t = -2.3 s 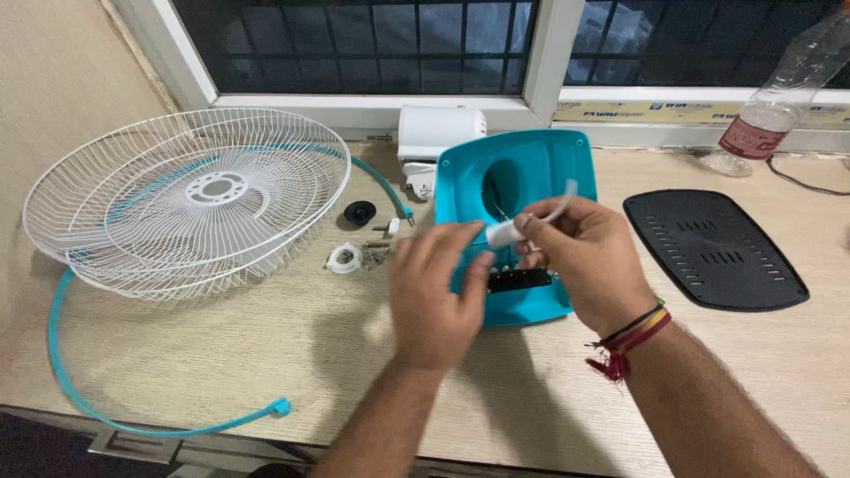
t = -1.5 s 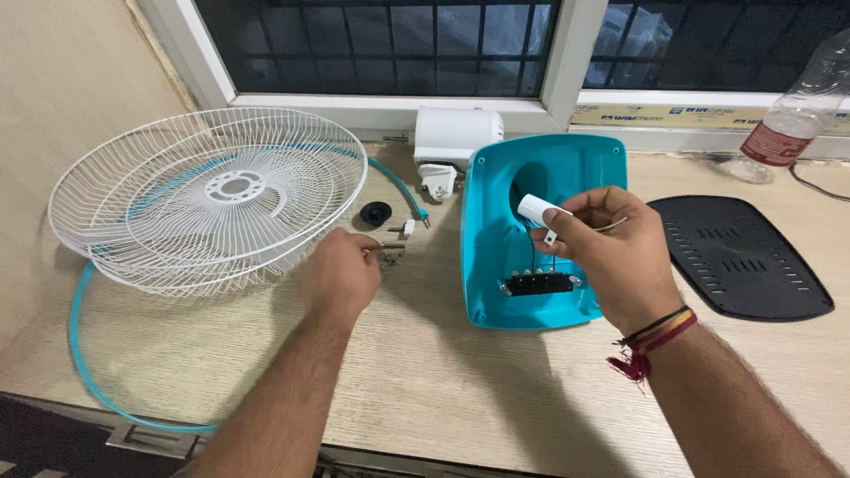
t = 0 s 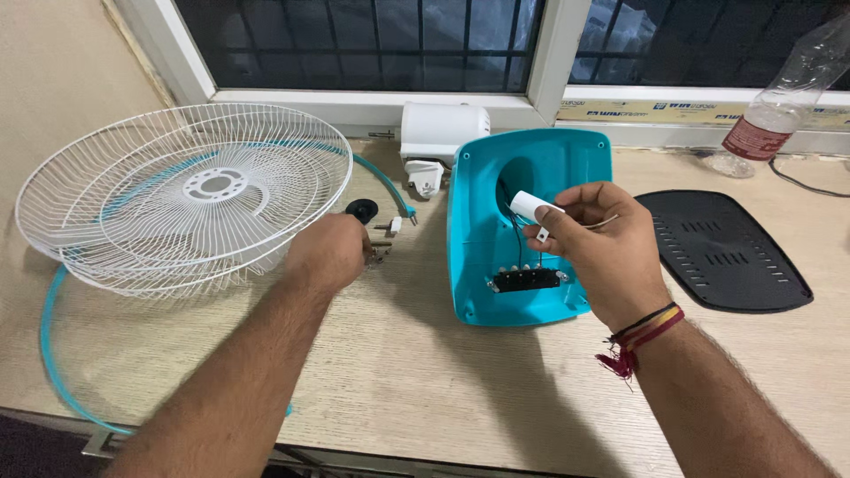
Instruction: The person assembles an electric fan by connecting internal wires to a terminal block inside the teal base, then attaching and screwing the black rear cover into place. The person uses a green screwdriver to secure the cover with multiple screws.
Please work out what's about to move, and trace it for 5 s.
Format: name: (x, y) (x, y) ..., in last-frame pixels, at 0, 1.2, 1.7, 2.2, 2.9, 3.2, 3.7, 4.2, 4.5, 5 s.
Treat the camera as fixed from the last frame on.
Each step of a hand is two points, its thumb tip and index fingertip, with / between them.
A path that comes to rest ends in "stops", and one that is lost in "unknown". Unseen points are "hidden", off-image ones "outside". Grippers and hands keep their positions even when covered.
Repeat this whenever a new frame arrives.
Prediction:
white cylindrical capacitor with wires: (534, 208) (535, 206) (534, 213) (512, 228) (517, 267) (523, 266) (496, 229) (474, 223) (472, 218) (496, 234)
small metal screw: hidden hidden hidden hidden (521, 231) (532, 223) (535, 237) (543, 235) (540, 222) (545, 221)
left hand: (352, 256)/(359, 255) (369, 259)/(369, 256) (393, 198)/(388, 199) (502, 244)/(507, 245) (518, 232)/(522, 243) (530, 246)/(530, 232) (505, 236)/(489, 202) (495, 232)/(473, 203) (489, 224)/(460, 212) (510, 243)/(488, 229)
right hand: (545, 209)/(553, 202) (548, 207)/(553, 202) (545, 221)/(548, 202) (530, 243)/(521, 234) (534, 250)/(522, 230) (538, 235)/(538, 226) (539, 247)/(532, 239) (546, 240)/(560, 239) (550, 225)/(545, 214) (548, 227)/(549, 221)

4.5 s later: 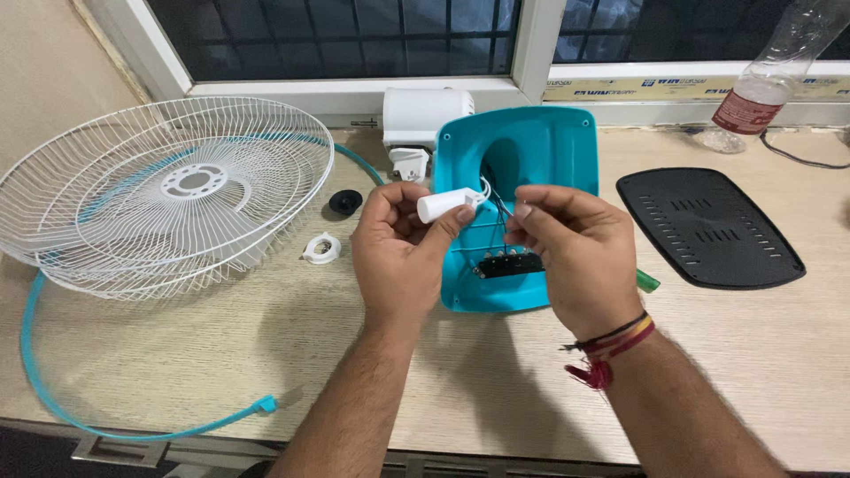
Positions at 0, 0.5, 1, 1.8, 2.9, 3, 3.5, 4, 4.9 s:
white cylindrical capacitor with wires: (446, 204) (471, 220) (483, 211) (478, 206) (498, 182) (499, 180) (485, 198) (492, 187) (515, 188)
small metal screw: (517, 206) (520, 205) (524, 206) (500, 215) hidden hidden hidden hidden hidden
left hand: (464, 210)/(434, 198) (485, 228)/(462, 215) (495, 227)/(484, 192) (484, 216)/(481, 194) (464, 210)/(419, 160) (460, 212)/(410, 166) (492, 219)/(487, 212) (501, 217)/(502, 207) (504, 226)/(499, 218)
right hand: (527, 209)/(521, 197) (524, 211)/(524, 204) (530, 210)/(530, 209) (516, 218)/(506, 216) (529, 191)/(522, 194) (526, 195)/(522, 200) (514, 219)/(505, 220) (517, 214)/(505, 221) (524, 224)/(524, 191)

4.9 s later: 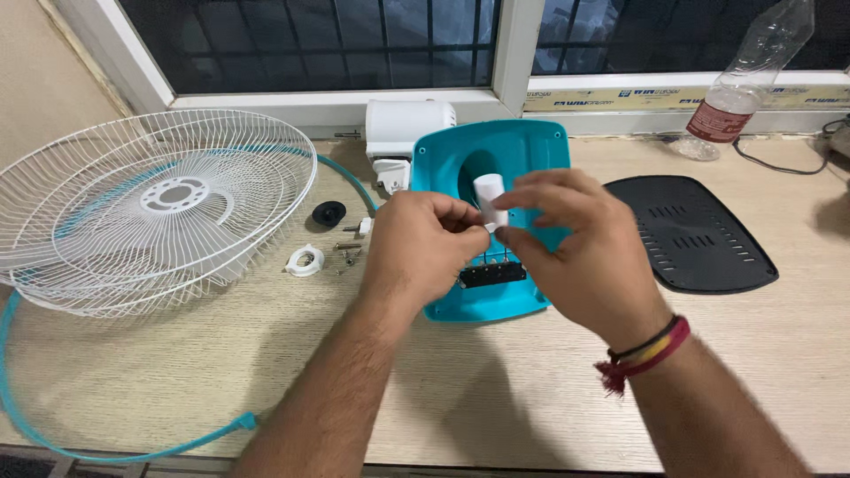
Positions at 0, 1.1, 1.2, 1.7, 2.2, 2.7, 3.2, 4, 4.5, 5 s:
white cylindrical capacitor with wires: (491, 198) (497, 182) (493, 184) (473, 190) (474, 190) (484, 186) (491, 190) (489, 200) (494, 201) (498, 200)
green screwdriver: hidden hidden hidden hidden hidden hidden hidden hidden (596, 264) (577, 242)
left hand: (482, 236)/(478, 228) (431, 197)/(421, 185) (413, 195)/(384, 169) (459, 223)/(443, 211) (466, 226)/(445, 219) (467, 219)/(452, 209) (478, 225)/(453, 211) (477, 222)/(456, 215) (480, 221)/(458, 210) (482, 223)/(462, 209)
right hand: (499, 234)/(498, 201) (493, 205)/(483, 200) (489, 215)/(485, 211) (479, 218)/(474, 217) (483, 223)/(482, 220) (487, 222)/(484, 220) (482, 227)/(485, 217) (517, 212)/(505, 196) (589, 276)/(598, 268) (555, 247)/(555, 237)

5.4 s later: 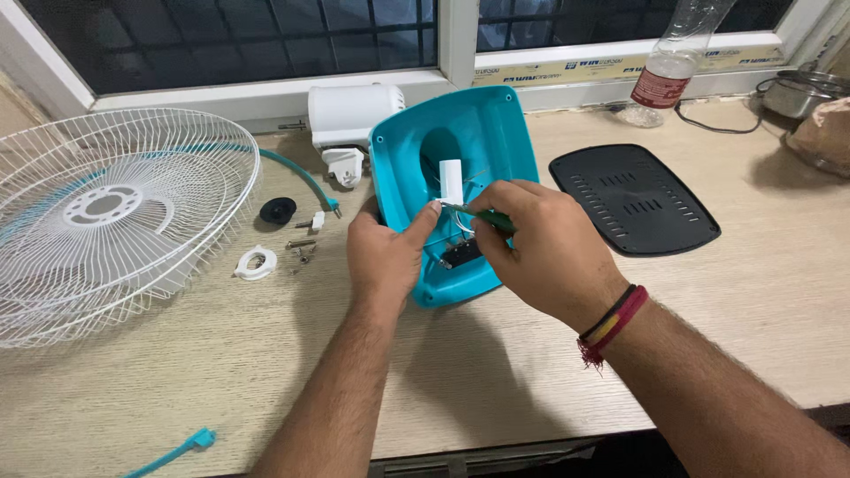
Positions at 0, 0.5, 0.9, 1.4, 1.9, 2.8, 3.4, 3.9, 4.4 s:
green screwdriver: (483, 216) (481, 222) (478, 220) hidden hidden hidden hidden (474, 201) (476, 210)
left hand: (436, 207)/(417, 205) (438, 209)/(420, 197) (437, 208)/(419, 201) (439, 207)/(423, 211) (440, 207)/(428, 215) (440, 205)/(424, 200) (445, 205)/(428, 203) (441, 220)/(427, 191) (411, 212)/(417, 194)
right hand: (479, 228)/(477, 214) (477, 234)/(478, 222) (478, 233)/(481, 222) (475, 226)/(471, 213) (484, 233)/(474, 202) (473, 224)/(478, 204) (489, 223)/(487, 195) (479, 218)/(492, 191) (462, 213)/(494, 199)

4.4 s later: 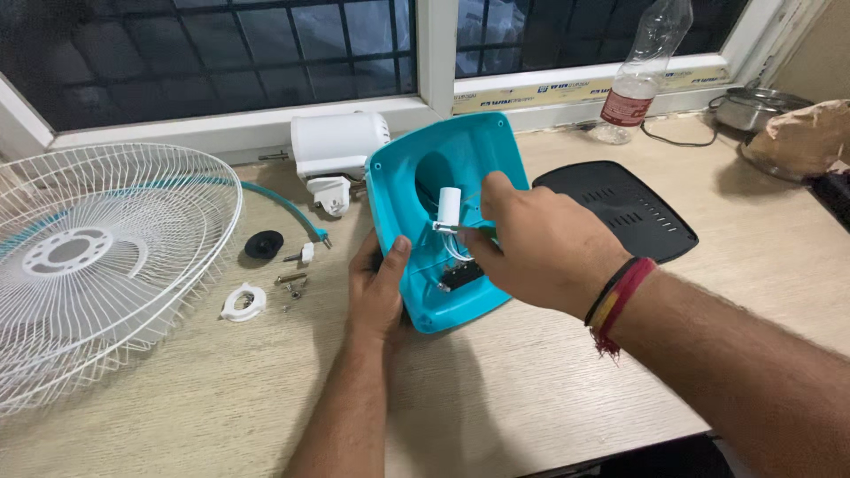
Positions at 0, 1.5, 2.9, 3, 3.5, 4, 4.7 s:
left hand: (406, 235)/(408, 216) (409, 254)/(411, 219) (412, 247)/(414, 219) stops
right hand: (465, 235)/(495, 218) (481, 237)/(488, 206) (476, 249)/(478, 221) (493, 238)/(491, 220) (490, 248)/(495, 240) (470, 241)/(490, 250) (478, 237)/(491, 248)

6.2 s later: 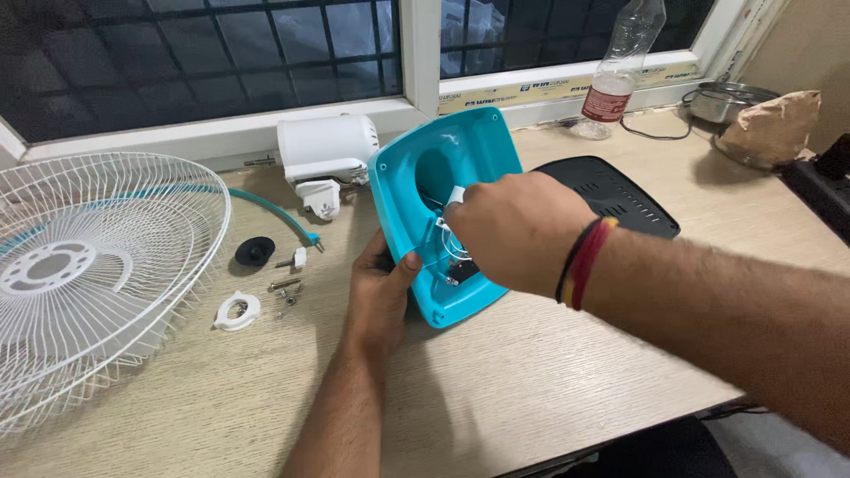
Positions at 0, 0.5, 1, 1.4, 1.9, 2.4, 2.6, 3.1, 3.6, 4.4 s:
green screwdriver: hidden hidden (469, 222) (499, 211) (533, 199) (565, 187) (555, 209) (477, 191) (464, 192) (556, 210)
left hand: (416, 255)/(416, 221) (420, 247)/(421, 222) (418, 254)/(411, 215) (419, 253)/(415, 218) (425, 252)/(423, 224) (426, 255)/(415, 217) (427, 248)/(423, 229) (418, 244)/(421, 244) stops
right hand: (490, 241)/(495, 242) (488, 244)/(500, 246) (477, 230)/(486, 224) (492, 238)/(500, 241) (486, 243)/(495, 247) (560, 195)/(562, 214) (538, 212)/(541, 213) (464, 235)/(462, 179) (463, 222)/(432, 171) (560, 218)/(549, 210)

